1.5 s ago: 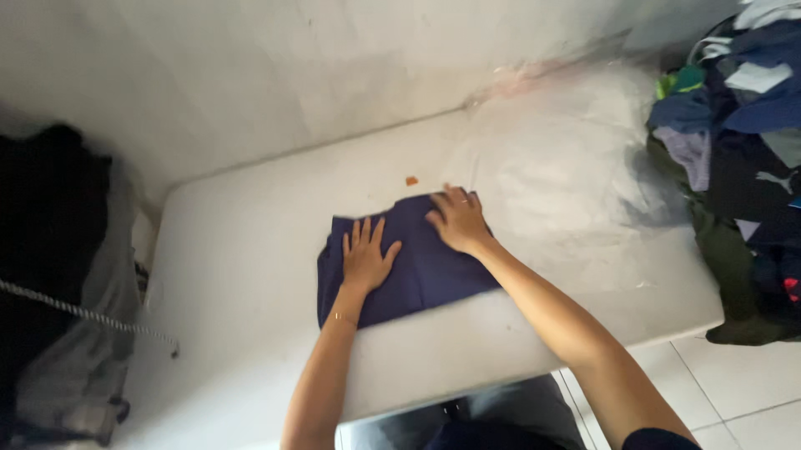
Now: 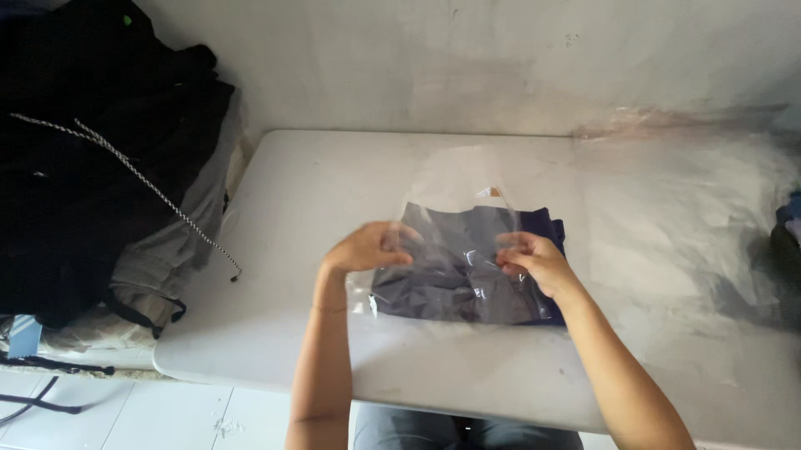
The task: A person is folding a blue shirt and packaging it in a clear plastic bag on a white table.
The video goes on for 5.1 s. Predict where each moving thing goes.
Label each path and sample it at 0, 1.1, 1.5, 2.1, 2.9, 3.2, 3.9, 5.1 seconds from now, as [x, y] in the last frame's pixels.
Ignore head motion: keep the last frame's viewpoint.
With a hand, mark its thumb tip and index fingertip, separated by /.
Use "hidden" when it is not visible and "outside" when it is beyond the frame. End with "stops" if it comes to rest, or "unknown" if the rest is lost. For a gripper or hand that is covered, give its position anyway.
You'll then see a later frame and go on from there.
navy blue shirt: [469, 266] [469, 266] [482, 266] [477, 265] [503, 270] [506, 265] [579, 258] [482, 302]
clear plastic bag: [444, 244] [411, 247] [324, 216] [324, 216] [324, 216] [321, 219] [445, 286] [429, 302]
left hand: [411, 264]/[413, 237] [429, 233]/[433, 224] [450, 232]/[441, 226] [406, 264]/[382, 270] [494, 271]/[502, 259] [397, 236]/[380, 220] [471, 301]/[467, 297] [460, 284]/[449, 264]
right hand: [503, 253]/[502, 237] [466, 283]/[472, 251] [530, 243]/[570, 244] [522, 269]/[556, 272] [503, 255]/[514, 248] [521, 248]/[529, 239] [587, 259]/[585, 229] [444, 276]/[441, 261]

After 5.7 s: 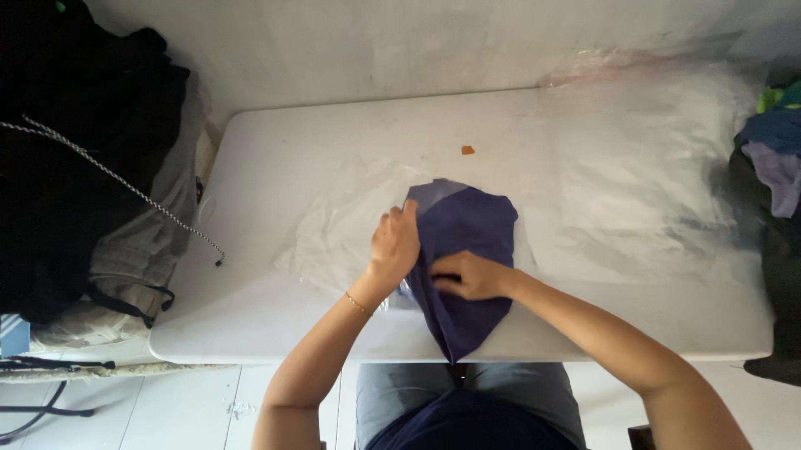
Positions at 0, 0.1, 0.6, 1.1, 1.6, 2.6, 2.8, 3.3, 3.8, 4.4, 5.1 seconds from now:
navy blue shirt: [461, 256] [459, 259] [442, 253] [441, 251] [436, 247] [422, 219] [416, 209] [405, 188] [403, 191] [446, 252] [436, 242]
clear plastic bag: [369, 238] [370, 238] [416, 221] [413, 219] [421, 232] [417, 220] [414, 215] [407, 208] [409, 215] [456, 270] [446, 260]
left hand: [409, 224]/[413, 214] [418, 218]/[423, 211] [495, 345]/[490, 332] [461, 315]/[473, 284] [497, 334]/[495, 297] [482, 305]/[453, 268] [482, 306]/[453, 266] [481, 307]/[452, 266] [490, 326]/[466, 283] [510, 330]/[515, 287] [488, 305]/[500, 294]
right hand: [437, 286]/[427, 280] [430, 283]/[418, 260] [424, 283]/[413, 244] [456, 284]/[435, 262] [470, 253]/[439, 239] [401, 236]/[401, 206] [394, 225]/[395, 197] [385, 204]/[386, 177] [385, 207]/[385, 182] [442, 234]/[439, 201] [387, 298]/[369, 274]

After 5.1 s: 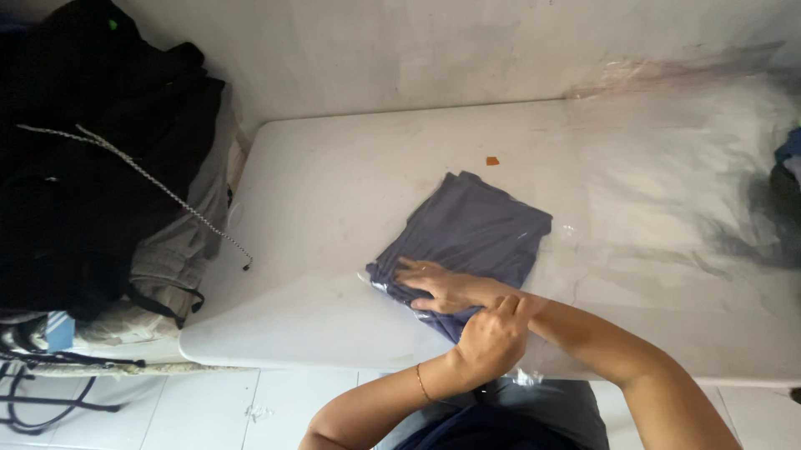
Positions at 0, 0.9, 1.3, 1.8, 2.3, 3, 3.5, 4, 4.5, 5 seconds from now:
navy blue shirt: [461, 250] [450, 249] [454, 251] [468, 245] [468, 246] [459, 236] [448, 229] [449, 230] [463, 235] [466, 235]
clear plastic bag: [476, 269] [473, 265] [478, 266] [488, 257] [489, 257] [480, 250] [464, 249] [465, 255] [474, 261] [471, 261]
left hand: [514, 315]/[527, 304] [549, 324]/[547, 297] [447, 243]/[422, 225] [436, 264]/[410, 256] [415, 263]/[397, 250] [393, 240]/[365, 233] [381, 223]/[340, 213] [400, 252]/[385, 251] [408, 303]/[390, 277] [440, 312]/[417, 273]
right hand: [411, 305]/[393, 281] [449, 289]/[427, 261] [503, 243]/[501, 216] [522, 241]/[519, 217] [503, 324]/[482, 296] [472, 333]/[447, 307] [484, 317]/[466, 264] [522, 233]/[534, 237] [541, 271]/[550, 259] [541, 277]/[565, 238]

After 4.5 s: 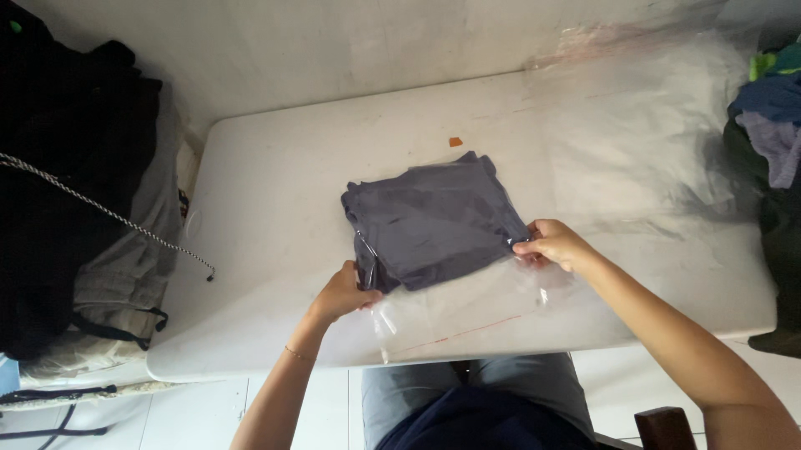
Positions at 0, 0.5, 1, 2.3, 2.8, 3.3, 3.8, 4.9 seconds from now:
left hand: [382, 298]/[362, 273] [414, 304]/[386, 267] [417, 323]/[413, 302] [358, 336]/[368, 325] [438, 333]/[430, 319] [429, 305]/[427, 301] [418, 300]/[418, 298] [431, 310]/[426, 309]
right hand: [512, 250]/[521, 237] [511, 258]/[532, 216] [536, 303]/[516, 272] [564, 303]/[534, 288] [524, 285]/[515, 272] [440, 319]/[431, 281] [348, 220]/[355, 199] [393, 200]/[396, 176]

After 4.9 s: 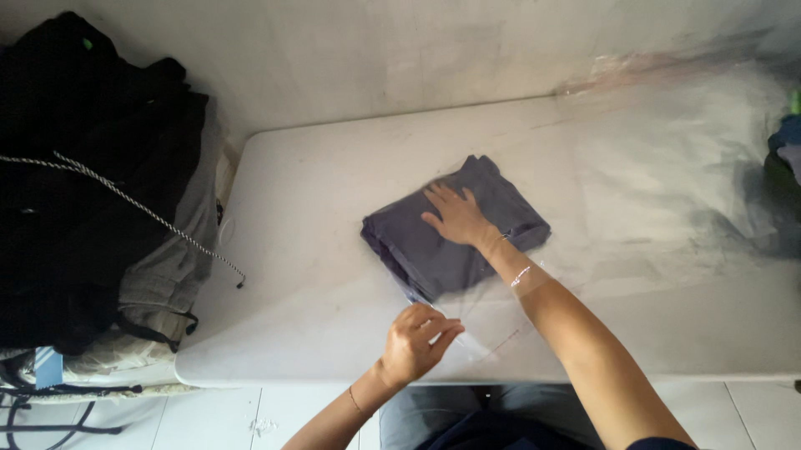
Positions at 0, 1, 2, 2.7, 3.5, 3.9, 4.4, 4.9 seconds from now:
navy blue shirt: [454, 229] [473, 233] [468, 238] [490, 262] [466, 296] [460, 284] [438, 267] [432, 261]
clear plastic bag: [469, 256] [490, 260] [491, 269] [504, 281] [465, 266] [466, 261] [462, 281] [456, 277]
left hand: [462, 326]/[457, 325] [491, 333]/[482, 329] [436, 327]/[453, 303] [387, 291]/[408, 284] [410, 288]/[377, 262] [415, 320]/[428, 314] [389, 223]/[405, 209] [506, 313]/[514, 291]
right hand: [423, 214]/[426, 191] [425, 238]/[436, 205] [583, 257]/[562, 242] [586, 235]/[570, 234] [611, 240]/[612, 218] [545, 267]/[522, 253] [561, 271]/[570, 276] [551, 262]/[558, 259]

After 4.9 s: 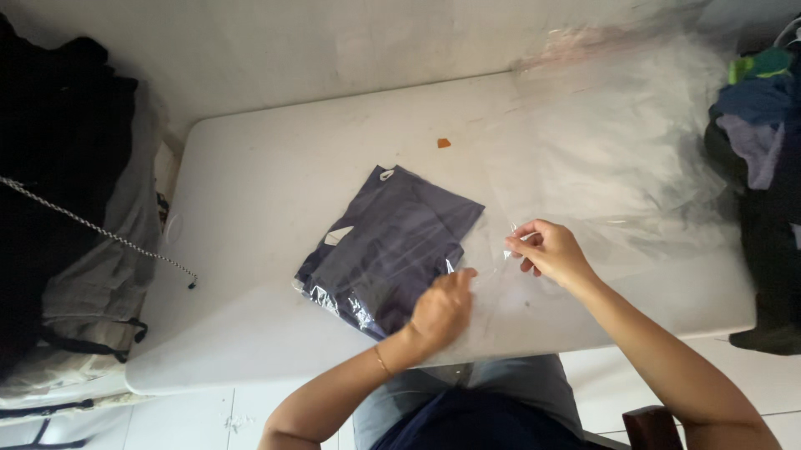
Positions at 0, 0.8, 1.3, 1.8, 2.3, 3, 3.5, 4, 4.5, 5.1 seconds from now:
navy blue shirt: [390, 250] [386, 249] [383, 249] [371, 250] [379, 250] [391, 229] [393, 233] [400, 234] [396, 235] [412, 279]
clear plastic bag: [416, 265] [403, 269] [398, 267] [391, 267] [397, 267] [417, 252] [418, 257] [424, 255] [421, 255] [406, 250]
left hand: [467, 297]/[474, 274] [481, 272]/[475, 259] [481, 280]/[481, 264] [473, 281]/[474, 266] [482, 279]/[485, 271] [414, 291]/[393, 256] [404, 301]/[390, 263] [378, 325]/[391, 320] [389, 339]/[399, 331] [266, 234]/[264, 231]
right hand: [507, 243]/[515, 240] [430, 253]/[421, 224] [376, 226]/[365, 208] [350, 245]/[340, 222] [382, 229]/[379, 208] [425, 229]/[435, 188] [422, 251]/[428, 215] [539, 223]/[529, 213] [503, 221]/[504, 217] [551, 162]/[550, 167]

